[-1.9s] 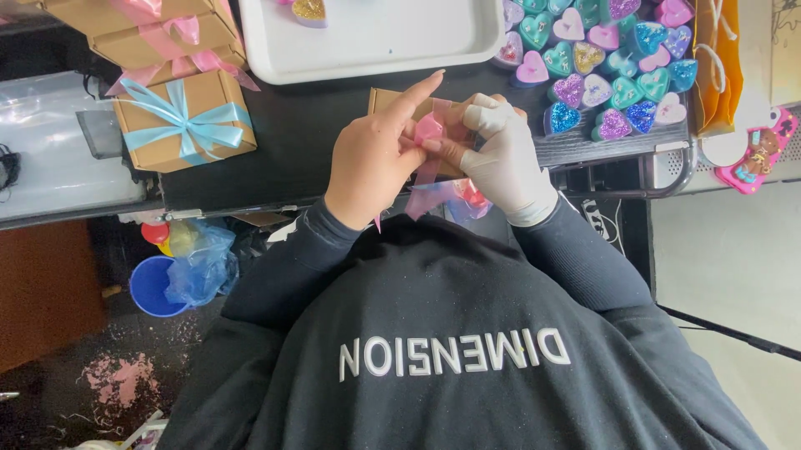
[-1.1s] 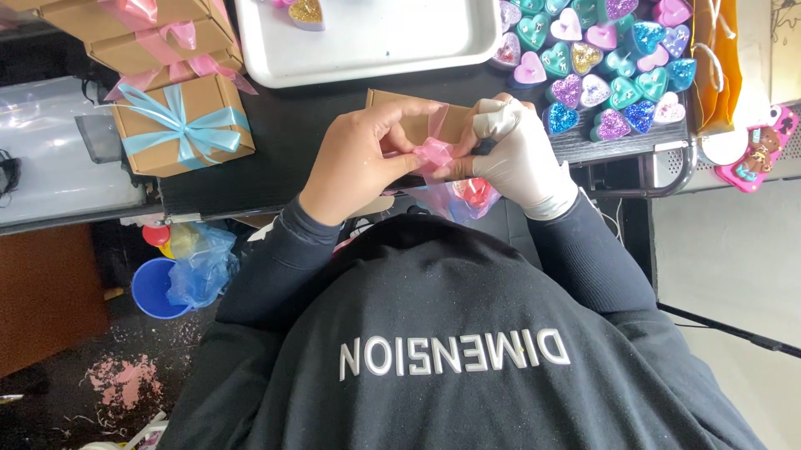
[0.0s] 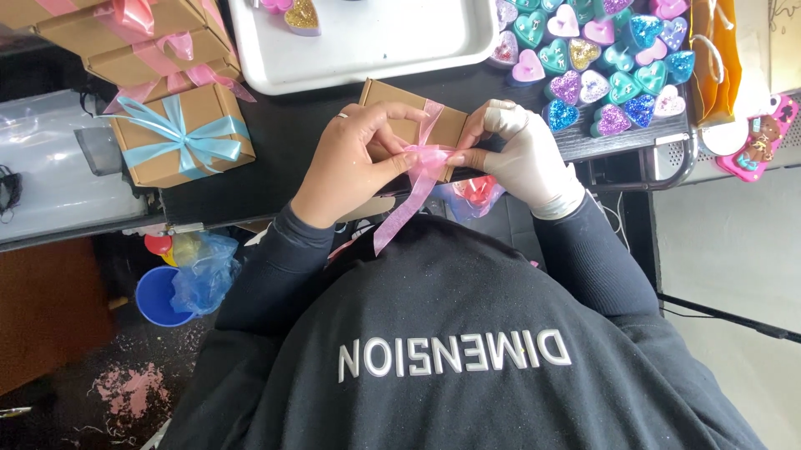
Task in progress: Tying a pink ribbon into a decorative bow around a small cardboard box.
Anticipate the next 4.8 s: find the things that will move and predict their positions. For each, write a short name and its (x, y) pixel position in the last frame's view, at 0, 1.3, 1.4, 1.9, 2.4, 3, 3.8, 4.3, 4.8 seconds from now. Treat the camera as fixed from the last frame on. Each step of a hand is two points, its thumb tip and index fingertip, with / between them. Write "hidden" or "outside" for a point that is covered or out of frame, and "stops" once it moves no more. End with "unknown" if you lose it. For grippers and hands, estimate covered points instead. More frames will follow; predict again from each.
small cardboard box: (412, 127) (409, 128) (410, 129) (438, 135) stops
sheer pink ribbon: (428, 159) (433, 150) (430, 149) (448, 151) (449, 150) (455, 147) (447, 148) (436, 146) (437, 147)
left hand: (418, 160)/(420, 120) (406, 142)/(402, 110) (396, 139)/(391, 109) (354, 135)/(337, 112) (371, 129)/(345, 84) (451, 152)/(451, 138) (447, 154)/(445, 136) (417, 149)/(398, 154) (390, 145)/(364, 130)
right hand: (451, 165)/(466, 149) (467, 141)/(477, 134) (473, 147)/(479, 140) (506, 160)/(510, 157) (502, 141)/(507, 137) (491, 144)/(483, 144) (497, 144)/(492, 131) (447, 167)/(448, 141) (446, 168)/(451, 139)

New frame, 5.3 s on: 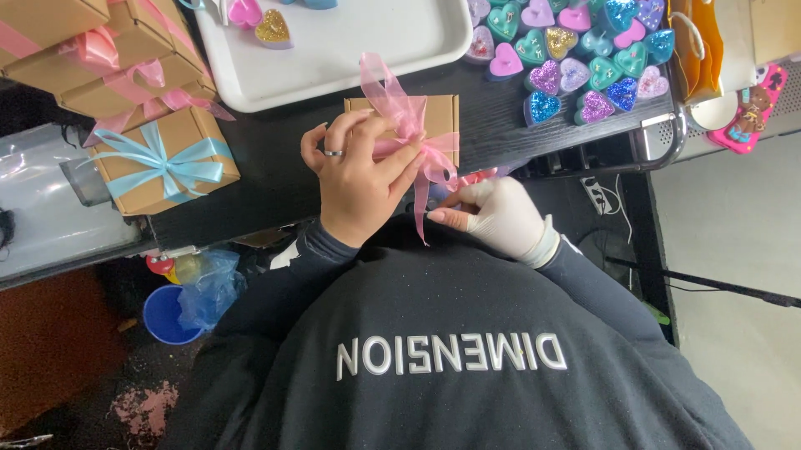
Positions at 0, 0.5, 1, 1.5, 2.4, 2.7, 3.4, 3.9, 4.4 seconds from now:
small cardboard box: (404, 134) (404, 134) (404, 134) (404, 134) (404, 134) (404, 134) (404, 134) (414, 150) (415, 144)
sheer pink ribbon: (422, 146) (423, 153) (431, 147) (430, 144) (423, 145) (427, 148) (429, 156) (424, 170) (431, 164)
left hand: (418, 158)/(416, 144) (421, 160)/(418, 145) (427, 148)/(423, 140) (423, 148)/(419, 140) (422, 113)/(435, 69) (392, 107)/(404, 108) (393, 112)/(407, 114) (393, 117)/(398, 114) (411, 151)/(420, 155)
right hand: (437, 221)/(445, 209) (448, 213)/(450, 216) (444, 235)/(448, 229) (476, 247)/(482, 219) (467, 163)/(464, 154) (489, 173)/(479, 170) (487, 174)/(495, 163) (466, 181)/(483, 186) (459, 155)/(467, 159)

